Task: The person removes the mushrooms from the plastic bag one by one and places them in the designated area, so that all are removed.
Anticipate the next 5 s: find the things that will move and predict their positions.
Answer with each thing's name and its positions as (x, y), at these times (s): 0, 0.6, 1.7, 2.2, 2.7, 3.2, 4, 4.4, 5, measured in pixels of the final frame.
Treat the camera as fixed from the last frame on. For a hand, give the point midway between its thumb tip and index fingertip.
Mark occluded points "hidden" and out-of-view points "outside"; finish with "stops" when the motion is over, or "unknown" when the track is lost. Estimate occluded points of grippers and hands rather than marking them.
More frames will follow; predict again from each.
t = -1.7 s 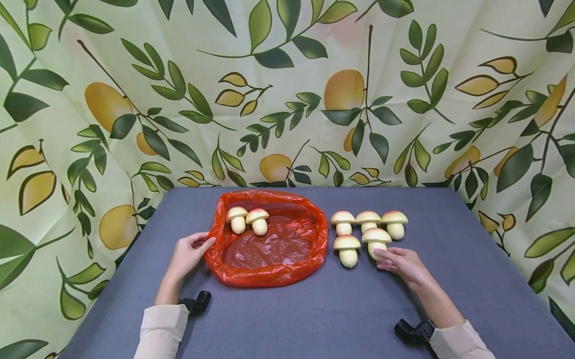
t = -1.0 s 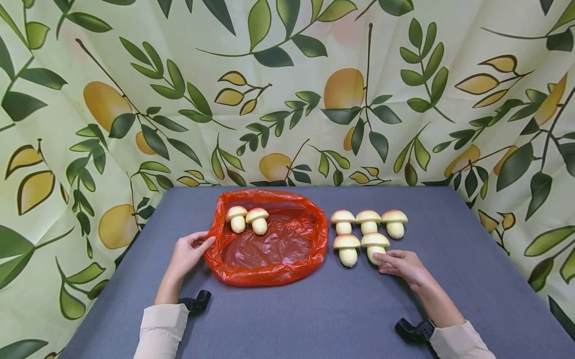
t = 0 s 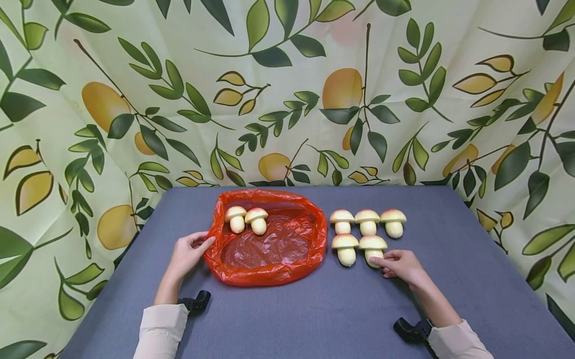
right hand: (380, 264) (381, 262) (380, 257) (355, 253) (341, 254) (321, 255) (293, 253) (285, 246) (274, 240)

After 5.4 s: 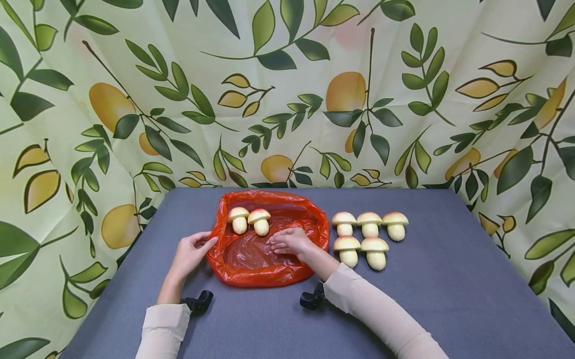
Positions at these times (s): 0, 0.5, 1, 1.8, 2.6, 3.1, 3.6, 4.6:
right hand: (272, 239) (269, 231) (265, 227) (262, 229) (263, 229) (262, 229) (261, 231) (265, 237)

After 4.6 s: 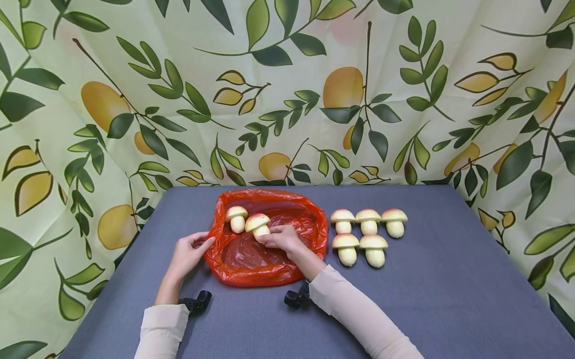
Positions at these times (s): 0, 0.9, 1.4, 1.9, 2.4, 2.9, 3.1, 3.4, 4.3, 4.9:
cream mushroom with reddish cap: (259, 226) (265, 232) (269, 234) (275, 233) (280, 231) (287, 230) (291, 229) (296, 227) (312, 223) (327, 221)
right hand: (263, 235) (270, 241) (273, 244) (281, 244) (286, 242) (293, 241) (298, 240) (303, 239) (319, 236) (334, 236)

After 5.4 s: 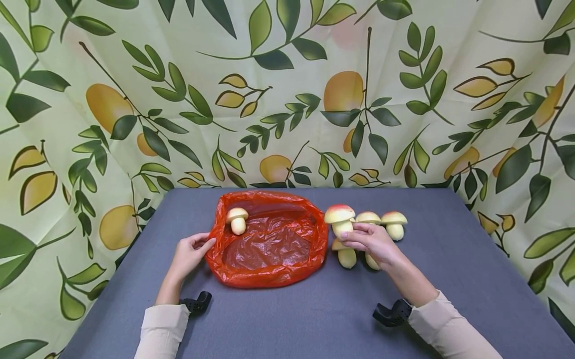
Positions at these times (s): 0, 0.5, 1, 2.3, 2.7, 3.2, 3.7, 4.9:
cream mushroom with reddish cap: (341, 220) (353, 218) (366, 218) (397, 227) (400, 232) (402, 237) (403, 241) (403, 247)
right hand: (345, 234) (358, 232) (373, 229) (403, 239) (406, 244) (407, 249) (407, 253) (407, 261)

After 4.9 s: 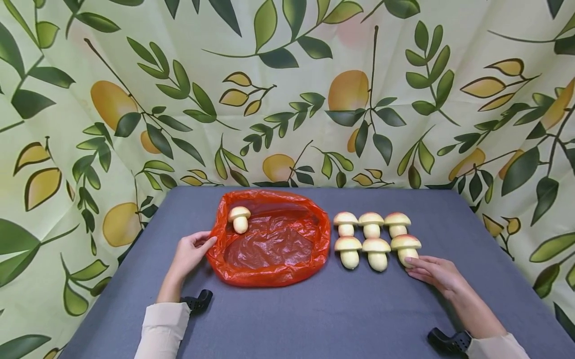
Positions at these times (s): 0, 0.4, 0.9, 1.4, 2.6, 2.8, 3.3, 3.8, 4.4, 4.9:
right hand: (410, 263) (410, 264) (412, 265) (413, 266) (422, 261) (421, 259) (414, 255) (399, 251) (384, 249) (373, 247)

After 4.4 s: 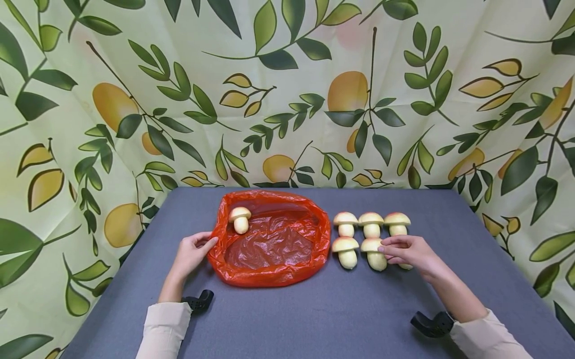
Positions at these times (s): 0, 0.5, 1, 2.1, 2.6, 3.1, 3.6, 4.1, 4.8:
right hand: (384, 248) (372, 247) (360, 249) (336, 251) (324, 250) (311, 253) (298, 256) (283, 254) (271, 250)

